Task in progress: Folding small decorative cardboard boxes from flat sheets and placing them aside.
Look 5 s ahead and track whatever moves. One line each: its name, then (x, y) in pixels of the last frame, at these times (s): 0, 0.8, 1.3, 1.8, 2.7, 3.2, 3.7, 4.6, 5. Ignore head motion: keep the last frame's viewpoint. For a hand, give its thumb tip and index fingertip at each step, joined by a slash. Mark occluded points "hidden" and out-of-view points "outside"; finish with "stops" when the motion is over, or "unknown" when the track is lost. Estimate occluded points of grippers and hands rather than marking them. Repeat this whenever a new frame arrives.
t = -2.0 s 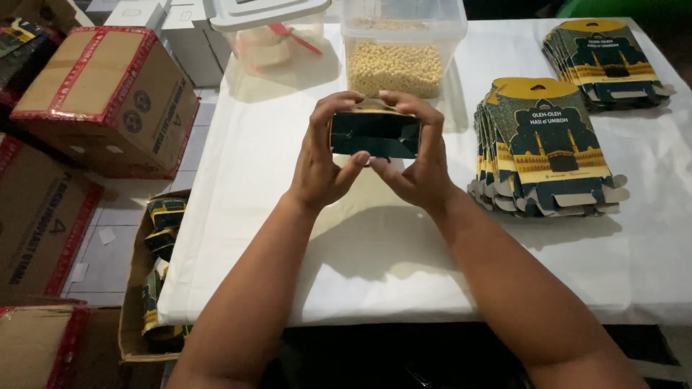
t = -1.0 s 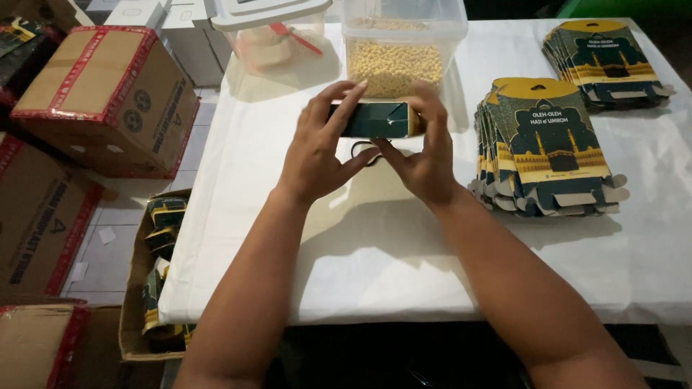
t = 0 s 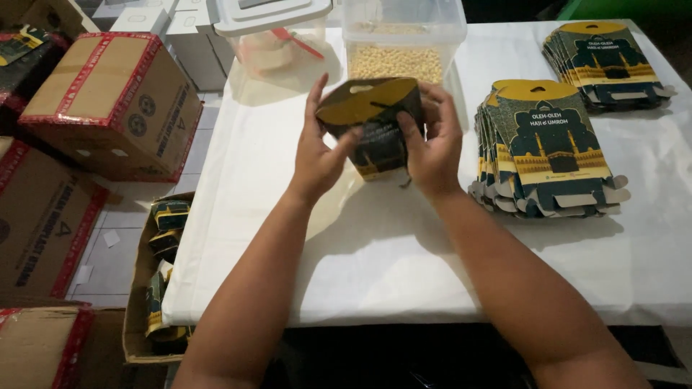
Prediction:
green and yellow gift box: (373, 126) (368, 136) (348, 118) (360, 137) (360, 145) (366, 145) (368, 142) (98, 214) hidden
left hand: (359, 130)/(325, 77) (380, 163)/(357, 92) (375, 141)/(303, 72) (335, 122)/(321, 79) (349, 122)/(340, 139) (338, 119)/(344, 137) (367, 142)/(361, 126) (44, 236)/(59, 222) (133, 187)/(135, 174)
right hand: (401, 116)/(414, 92) (379, 149)/(379, 150) (409, 132)/(421, 117) (387, 132)/(393, 106) (372, 147)/(397, 131) (392, 123)/(384, 121) (403, 129)/(385, 111) (360, 168)/(362, 162) (364, 167)/(366, 162)

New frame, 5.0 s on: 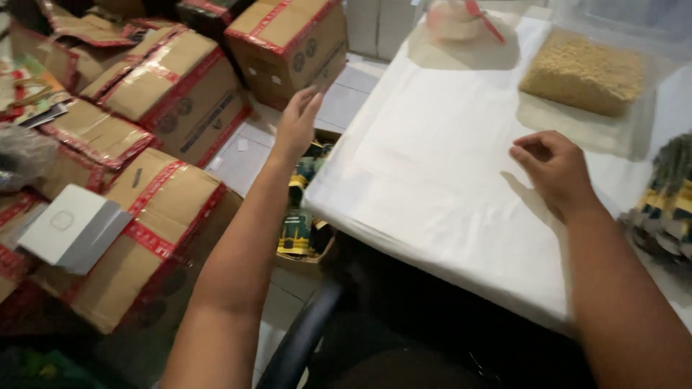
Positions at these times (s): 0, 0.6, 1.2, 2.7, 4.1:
green and yellow gift box: outside outside outside (532, 87) (559, 107)
left hand: (318, 97)/(318, 89) (525, 128)/(519, 119) (527, 121)/(521, 113) (541, 124)/(520, 48) (538, 126)/(578, 94)
right hand: (512, 151)/(515, 147) (634, 155)/(656, 152) outside (538, 127)/(531, 107) (570, 139)/(608, 109)

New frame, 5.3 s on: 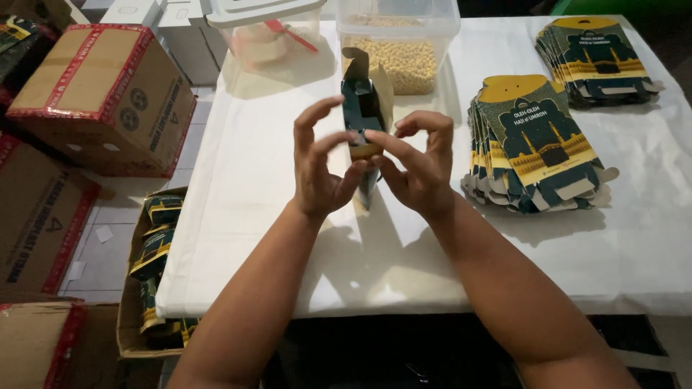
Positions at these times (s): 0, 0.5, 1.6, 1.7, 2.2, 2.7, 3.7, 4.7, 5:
green and yellow gift box: (365, 124) (380, 112) (368, 114) (367, 113) (369, 111) (380, 127) (377, 125) (360, 129) (352, 127)
left hand: (364, 165)/(354, 135) (356, 150)/(350, 111) (370, 158)/(361, 143) (371, 158)/(360, 142) (360, 138)/(337, 113) (363, 141)/(357, 126) (376, 144)/(368, 127) (368, 148)/(366, 136) (362, 139)/(353, 133)
right hand: (376, 155)/(370, 133) (407, 121)/(411, 105) (381, 149)/(378, 142) (377, 146)/(378, 142) (374, 172)/(377, 120) (377, 134)/(388, 118) (379, 130)/(384, 139) (376, 133)/(378, 122) (361, 150)/(369, 109)

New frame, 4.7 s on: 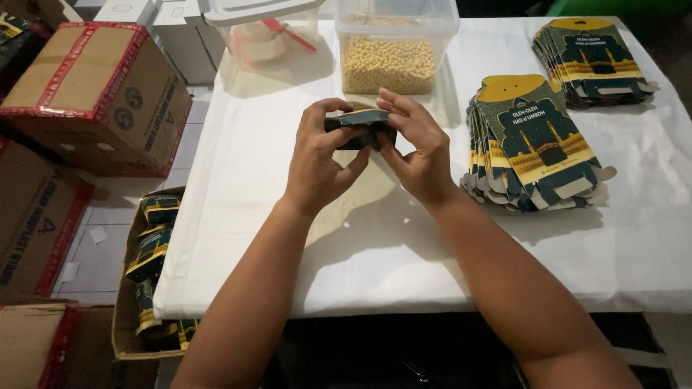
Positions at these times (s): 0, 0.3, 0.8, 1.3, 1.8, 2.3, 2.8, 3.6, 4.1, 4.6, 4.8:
green and yellow gift box: (360, 129) (352, 126) (365, 109) (364, 116) (378, 134) (374, 130) (372, 118) (374, 135) (370, 137) (369, 126) (386, 104)
left hand: (368, 148)/(366, 135) (362, 138)/(353, 132) (346, 123)/(339, 103) (371, 158)/(318, 83) (386, 175)/(369, 138) (379, 164)/(362, 133) (381, 158)/(364, 118) (368, 158)/(352, 109) (367, 159)/(347, 119) (367, 146)/(348, 106) (347, 127)/(328, 97)
right hand: (376, 132)/(378, 121) (361, 149)/(370, 108) (389, 124)/(399, 94) (367, 168)/(380, 123) (409, 152)/(403, 89) (385, 132)/(396, 93) (363, 160)/(394, 94) (376, 159)/(399, 98) (374, 160)/(392, 118) (369, 146)/(406, 98) (390, 122)/(455, 75)

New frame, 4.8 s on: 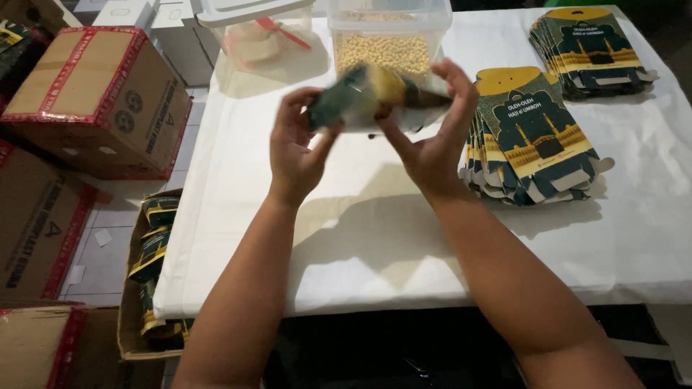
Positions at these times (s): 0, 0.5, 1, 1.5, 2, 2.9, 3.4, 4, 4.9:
green and yellow gift box: (376, 99) (362, 76) (355, 119) (337, 112) (360, 128) (354, 131) (350, 133) (351, 132) (342, 138)
left hand: (339, 123)/(319, 94) (304, 101)/(310, 94) (374, 151)/(301, 72) (355, 135)/(290, 86) (369, 146)/(350, 104) (342, 139)/(309, 87) (317, 124)/(306, 86) (315, 119)/(326, 98) (346, 126)/(324, 142)
right hand: (381, 117)/(445, 68) (393, 108)/(422, 76) (373, 142)/(376, 83) (385, 111)/(389, 109) (385, 129)/(366, 119) (383, 124)/(383, 110) (376, 127)/(383, 108) (370, 131)/(379, 113) (337, 151)/(338, 128)

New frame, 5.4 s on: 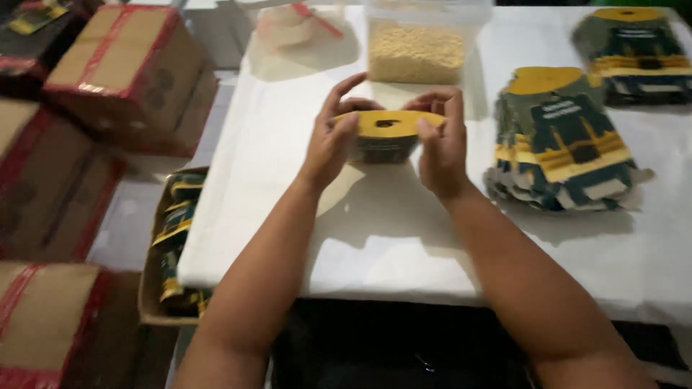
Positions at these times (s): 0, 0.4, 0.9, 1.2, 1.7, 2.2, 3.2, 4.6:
green and yellow gift box: (384, 135) (333, 127) (156, 192) hidden hidden hidden hidden hidden
green and yellow gift box: (571, 135) (571, 135) (571, 135) (571, 135) (571, 135) (574, 121) (382, 86) (388, 85)
left hand: (355, 115)/(360, 74) (328, 159)/(305, 124) (104, 189)/(92, 181) (152, 140)/(157, 137) (390, 126)/(380, 112) (388, 148)/(383, 128) (357, 96)/(360, 91) (402, 144)/(355, 60)
right hand: (420, 119)/(422, 100) (370, 155)/(368, 148) (367, 163)/(362, 157) (370, 166)/(366, 156) (435, 118)/(448, 111) (570, 135)/(590, 113) (432, 113)/(421, 87) (407, 136)/(386, 85)

